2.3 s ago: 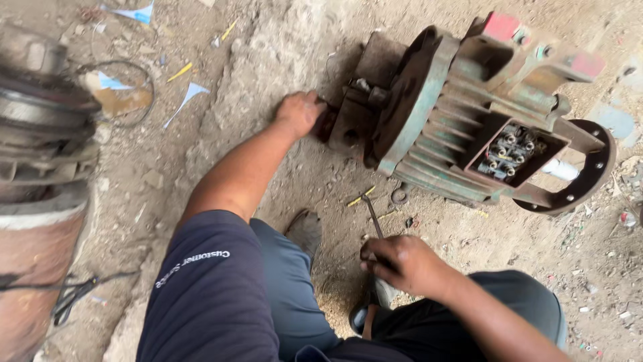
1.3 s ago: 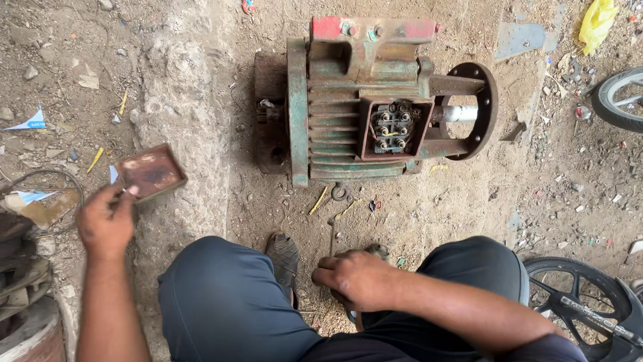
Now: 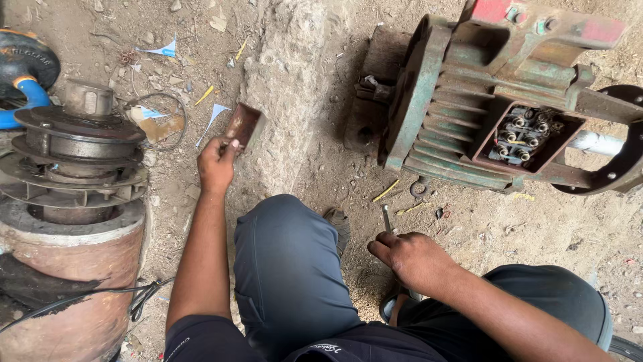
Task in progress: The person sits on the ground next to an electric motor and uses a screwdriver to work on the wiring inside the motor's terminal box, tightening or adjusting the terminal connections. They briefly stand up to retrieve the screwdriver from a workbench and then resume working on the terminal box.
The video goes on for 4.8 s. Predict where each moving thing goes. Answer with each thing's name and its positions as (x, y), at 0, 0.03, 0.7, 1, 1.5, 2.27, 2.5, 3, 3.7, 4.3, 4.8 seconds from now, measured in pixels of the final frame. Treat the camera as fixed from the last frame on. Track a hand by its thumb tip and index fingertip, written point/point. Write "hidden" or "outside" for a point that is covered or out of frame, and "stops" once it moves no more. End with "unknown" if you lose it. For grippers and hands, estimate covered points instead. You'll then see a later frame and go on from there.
square green terminal box cover: (242, 127) (243, 127) (260, 141) (255, 148) stops
steel socket spanner: (388, 224) (387, 223) (392, 231) (390, 230) (386, 225) (433, 228) (441, 219) (431, 219) (472, 223) (515, 224) (434, 216)
left hand: (236, 141)/(233, 140) (234, 137)/(232, 138) (225, 131)/(240, 135) (227, 134)/(235, 135) (240, 129)/(220, 121) (423, 235)/(421, 228) (411, 220)/(414, 220) (419, 219)/(421, 217) (429, 177)/(424, 190) (434, 203)/(439, 208) (246, 107)/(231, 101)
right hand: (394, 260)/(375, 246) (394, 260)/(374, 245) (397, 268)/(374, 248) (398, 270)/(373, 250) (390, 269)/(371, 255) (456, 237)/(461, 227) (488, 225)/(487, 227) (456, 243)/(462, 237) (503, 273)/(472, 212) (479, 227)/(479, 223) (425, 232)/(427, 224)

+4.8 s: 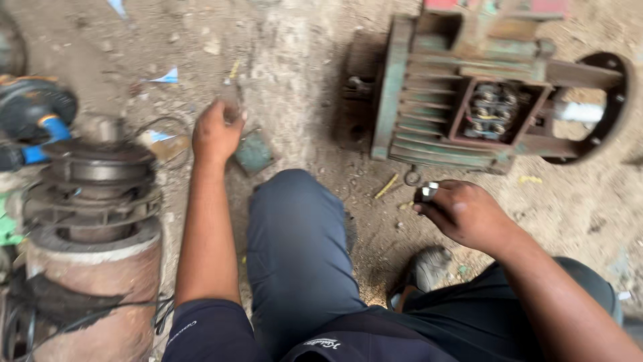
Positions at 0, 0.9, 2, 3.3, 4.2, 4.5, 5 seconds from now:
steel socket spanner: (428, 193) (408, 202) (387, 206) (338, 154) stops
thin metal screwdriver: hidden (244, 139) (312, 158) (555, 134) (529, 103) (532, 106) (540, 103)
left hand: (246, 113)/(232, 109) (243, 140)/(229, 127) (299, 162)/(300, 151) (441, 110)/(443, 75) (445, 101)/(445, 66) (443, 101)/(443, 66) (441, 101)/(441, 74)
right hand: (422, 210)/(423, 202) (404, 214)/(413, 209) (387, 221)/(396, 217) (569, 150)/(570, 142) (548, 107)/(543, 102) (546, 122)/(539, 110) (549, 116)/(547, 105)

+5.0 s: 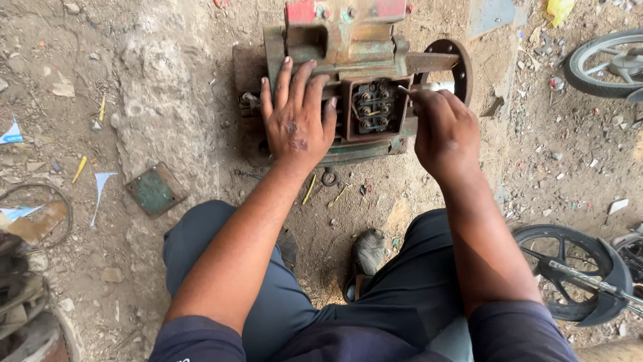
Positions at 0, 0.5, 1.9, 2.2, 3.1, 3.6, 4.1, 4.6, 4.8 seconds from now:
thin metal screwdriver: (407, 90) (400, 90) (401, 97) (399, 96) (399, 100) (435, 96) (421, 113) (405, 126) (404, 129)
left hand: (329, 103)/(321, 78) (330, 102)/(322, 78) (332, 106)/(322, 79) (332, 105)/(323, 80) (327, 109)/(320, 82) (327, 105)/(320, 80) (320, 95)/(315, 86) stops
right hand: (417, 100)/(412, 91) (414, 104)/(409, 94) (411, 111)/(409, 104) (407, 110)/(407, 102) (408, 107)/(410, 104) (454, 105)/(452, 95) (434, 112)/(436, 107) (413, 129)/(415, 121) (411, 129)/(414, 124)

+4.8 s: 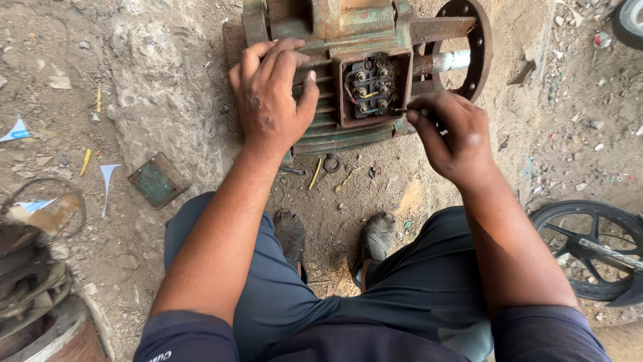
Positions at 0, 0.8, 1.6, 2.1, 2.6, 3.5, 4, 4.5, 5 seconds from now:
thin metal screwdriver: (406, 111) (405, 110) (398, 96) (408, 86) (397, 94) (443, 73) (425, 94) (407, 85) (403, 83)
left hand: (310, 76)/(302, 64) (312, 73)/(303, 62) (315, 78)/(302, 64) (314, 78)/(301, 64) (313, 79)/(302, 65) (310, 82)/(300, 47) (314, 77)/(304, 59) stops
right hand: (415, 111)/(417, 105) (413, 110)/(412, 106) (413, 106)/(409, 99) (422, 95)/(417, 89) (412, 104)/(406, 98) (462, 85)/(459, 74) (432, 97)/(432, 89) (417, 87)/(418, 83) (417, 86)/(419, 80)

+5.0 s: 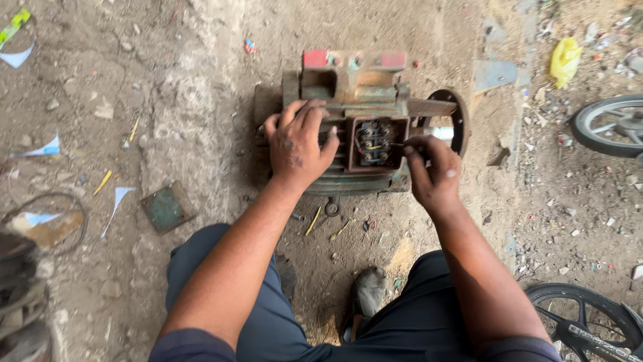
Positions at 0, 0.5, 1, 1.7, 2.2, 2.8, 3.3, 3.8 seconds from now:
thin metal screwdriver: (400, 145) (401, 147) (415, 144) (420, 144) (402, 148) (398, 146) (408, 140) (418, 143)
right hand: (412, 148)/(413, 144) (412, 149)/(413, 146) (427, 148)/(425, 144) (428, 146)/(427, 142) (417, 153)/(417, 148) (411, 150)/(412, 147) (418, 144)/(415, 142) (434, 145)/(431, 138)

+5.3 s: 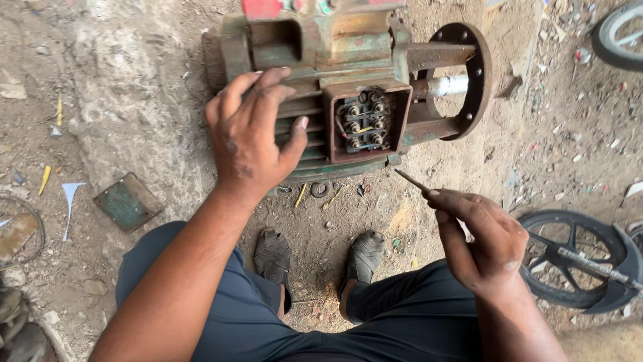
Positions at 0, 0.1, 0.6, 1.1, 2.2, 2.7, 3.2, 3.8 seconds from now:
thin metal screwdriver: (414, 182) (414, 181) (409, 132) (400, 119) (412, 107) (417, 102) (409, 92) (418, 94)
left hand: (300, 121)/(287, 94) (299, 122)/(286, 96) (302, 119)/(287, 94) (302, 119)/(291, 92) (304, 102)/(292, 76) (305, 97)/(292, 68) (306, 99)/(293, 69) (308, 102)/(293, 71)
right hand: (444, 206)/(438, 194) (439, 212)/(436, 200) (412, 159)/(416, 152) (407, 146)/(410, 139) (422, 118)/(424, 114) (425, 117)/(428, 110) (420, 107)/(426, 102) (433, 102)/(432, 95)

